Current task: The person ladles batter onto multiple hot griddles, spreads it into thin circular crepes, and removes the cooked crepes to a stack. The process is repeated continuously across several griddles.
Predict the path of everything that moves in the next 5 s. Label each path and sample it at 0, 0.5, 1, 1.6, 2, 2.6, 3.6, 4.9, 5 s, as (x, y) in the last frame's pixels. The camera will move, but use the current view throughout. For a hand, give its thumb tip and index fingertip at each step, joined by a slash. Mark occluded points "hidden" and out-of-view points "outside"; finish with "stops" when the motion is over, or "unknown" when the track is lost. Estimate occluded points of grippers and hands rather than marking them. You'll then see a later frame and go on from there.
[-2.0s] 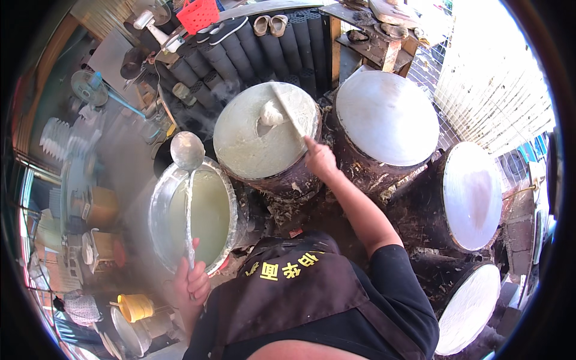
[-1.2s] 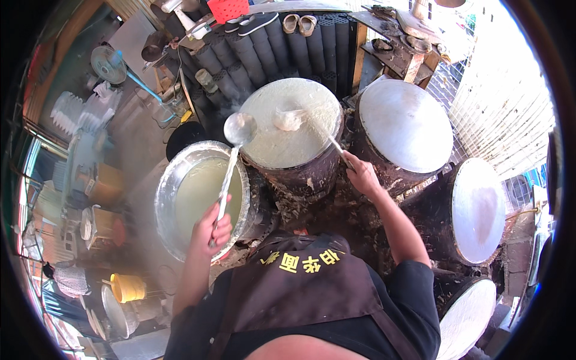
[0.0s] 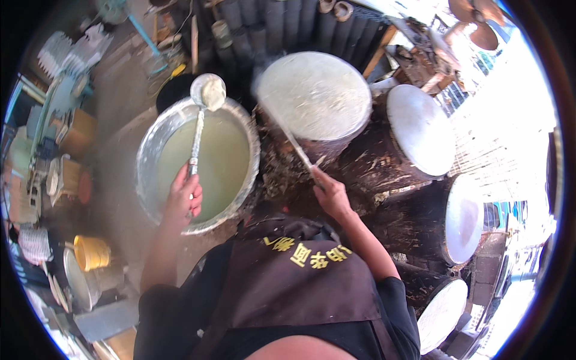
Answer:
long-handled metal ladle: (198, 135) (223, 193) (228, 191) (171, 142) (149, 155) (267, 125) (448, 105) outside outside
long flat wooden spreader stick: (292, 140) (285, 155) (280, 199) (253, 143) (226, 185) (334, 135) (442, 167) (432, 135) (429, 129)
left hand: (196, 176)/(193, 161) (207, 221)/(206, 205) (223, 214)/(227, 210) (162, 213)/(176, 185) (151, 209)/(150, 190) (228, 170)/(239, 151) (430, 112)/(437, 100) (216, 59)/(232, 44) (214, 53)/(228, 39)
right hand: (319, 183)/(318, 163) (309, 218)/(309, 196) (307, 241)/(304, 221) (308, 212)/(301, 185) (281, 219)/(270, 198) (334, 212)/(343, 191) (419, 208)/(430, 198) (419, 160)/(424, 150) (421, 159)/(426, 149)

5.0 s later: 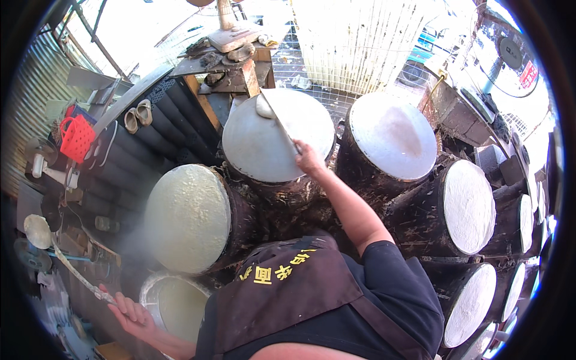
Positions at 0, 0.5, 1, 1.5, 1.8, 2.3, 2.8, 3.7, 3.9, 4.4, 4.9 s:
long-handled metal ladle: (66, 261) (65, 282) (77, 304) (87, 303) (94, 306) (102, 306) (106, 310) (113, 326) (113, 313) (101, 285) (101, 268)
long flat wooden spreader stick: (281, 123) (291, 135) (304, 109) (289, 106) (288, 116) (273, 110) (264, 139) (289, 147) (284, 129) (276, 135) (283, 172)
left hand: (109, 306)/(102, 285) (112, 321)/(103, 300) (133, 339)/(121, 319) (143, 343)/(131, 321) (152, 346)/(139, 324) (159, 349)/(148, 326) (165, 354)/(153, 330) outside/(165, 344) outside/(165, 336) (151, 347)/(147, 320) (132, 325)/(135, 301)
right hand: (303, 154)/(298, 140) (312, 151)/(302, 138) (322, 129)/(314, 118) (312, 122)/(300, 112) (315, 126)/(301, 117) (307, 115)/(296, 114) (313, 128)/(304, 129) (334, 118)/(331, 120) (329, 118)/(323, 119) (322, 188)/(311, 172) (316, 215)/(310, 200)

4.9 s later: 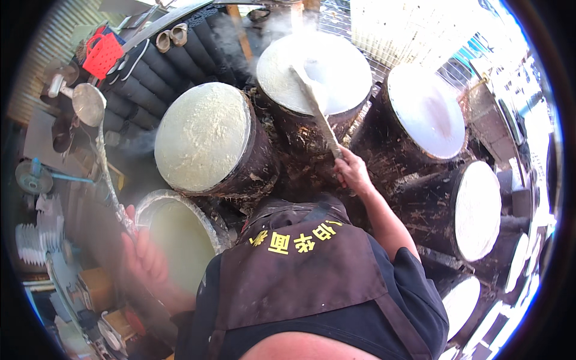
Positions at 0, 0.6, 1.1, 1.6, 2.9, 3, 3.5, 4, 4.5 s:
long-handled metal ladle: (104, 166) (156, 122) (189, 92) (221, 78) (299, 74) (296, 73) (274, 87) (269, 102) (285, 93)
long flat wooden spreader stick: (317, 110) (338, 107) (346, 89) (349, 65) (336, 64) (340, 66) (360, 66) (342, 60) (360, 92)
left hand: (121, 234)/(131, 208) (155, 200)/(172, 174) (180, 180)/(202, 152) (204, 160)/(230, 137) (272, 136)/(285, 128) (269, 138)/(283, 129) (254, 160)/(268, 147) (249, 169)/(266, 155) (279, 123)/(281, 119)
right hand: (338, 161)/(336, 146) (360, 157)/(360, 145) (373, 131)/(371, 121) (373, 107)/(369, 96) (357, 102)/(352, 87) (360, 102)/(355, 87) (362, 104)/(360, 91) (363, 93)/(355, 80) (380, 142)/(379, 123)

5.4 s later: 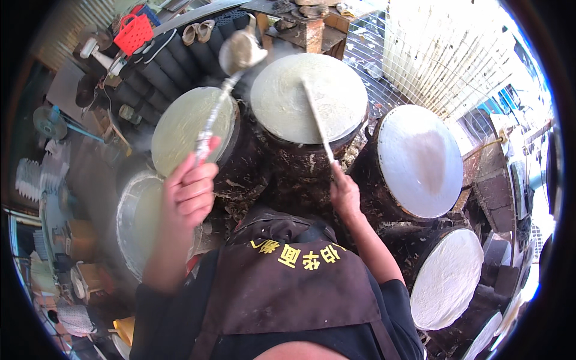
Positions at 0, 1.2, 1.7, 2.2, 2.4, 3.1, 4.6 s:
long-handled metal ladle: (219, 103) (174, 232) (158, 252) (109, 246) (122, 236) (341, 181) (255, 75)
long flat wooden spreader stick: (319, 123) (209, 200) (191, 228) (158, 229) (149, 202) (382, 206) (412, 193)
left hand: (189, 155)/(218, 141) (178, 256)/(177, 248) (161, 272)/(166, 263) (123, 272)/(121, 259) (130, 261)/(130, 248) (292, 205)/(317, 187) (194, 122)/(222, 114)
right hand: (334, 185)/(334, 165) (237, 241)/(232, 221) (236, 237)/(218, 226) (200, 235)/(186, 223) (190, 232)/(181, 215) (358, 276)/(375, 263) (377, 218)/(395, 210)

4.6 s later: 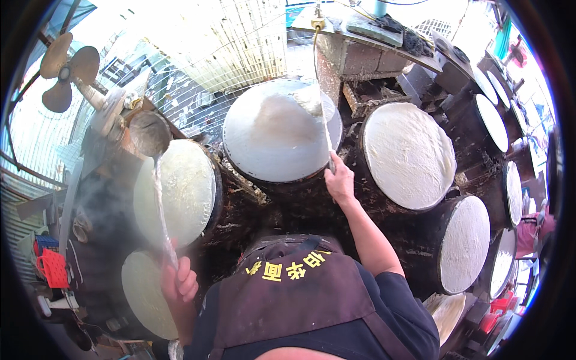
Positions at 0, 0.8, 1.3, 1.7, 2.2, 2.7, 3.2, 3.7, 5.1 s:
long-handled metal ladle: (159, 193) (144, 196) (128, 188) (130, 184) (135, 188) (135, 200) (146, 200) (150, 204) (148, 185)
long flat wooden spreader stick: (326, 128) (315, 114) (291, 109) (282, 105) (268, 113) (290, 100) (271, 97) (276, 126) (243, 159)
left hand: (167, 262)/(173, 238) (162, 269)/(166, 244) (147, 264)/(150, 237) (154, 265)/(155, 238) (170, 272)/(168, 243) (173, 280)/(170, 253) (183, 286)/(181, 255) (188, 288)/(186, 257) (158, 269)/(168, 235)
right hand: (327, 168)/(330, 150) (321, 150)/(323, 131) (304, 139)/(300, 123) (307, 138)/(299, 122) (311, 136)/(297, 122) (319, 118)/(305, 107) (318, 115)/(303, 108) (326, 121)/(312, 120) (268, 199)/(264, 181)

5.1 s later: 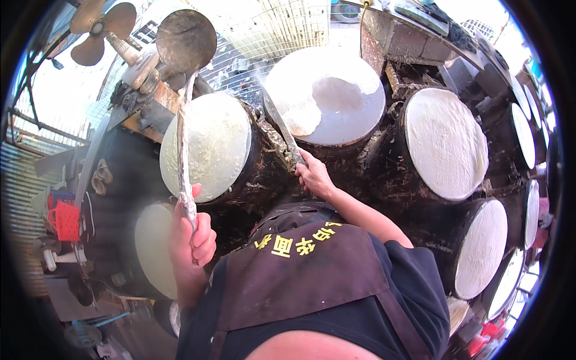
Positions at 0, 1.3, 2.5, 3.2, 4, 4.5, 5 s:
long-handled metal ladle: (183, 130) (243, 124) (293, 103) (287, 100) (283, 128) (278, 117) (306, 124)
long flat wooden spreader stick: (281, 124) (339, 133) (370, 94) (368, 98) (337, 75) (364, 125) (328, 142)
left hand: (178, 220)/(194, 187) (220, 203)/(239, 179) (259, 173)/(278, 157) (255, 174)/(274, 158) (257, 189)/(277, 176) (270, 145)/(275, 140) (316, 154)/(311, 151)
right hand: (300, 168)/(299, 149) (367, 175)/(367, 158) (370, 129)/(372, 115) (366, 132)/(368, 117) (359, 112)/(351, 99) (371, 168)/(373, 148) (328, 182)/(332, 161)

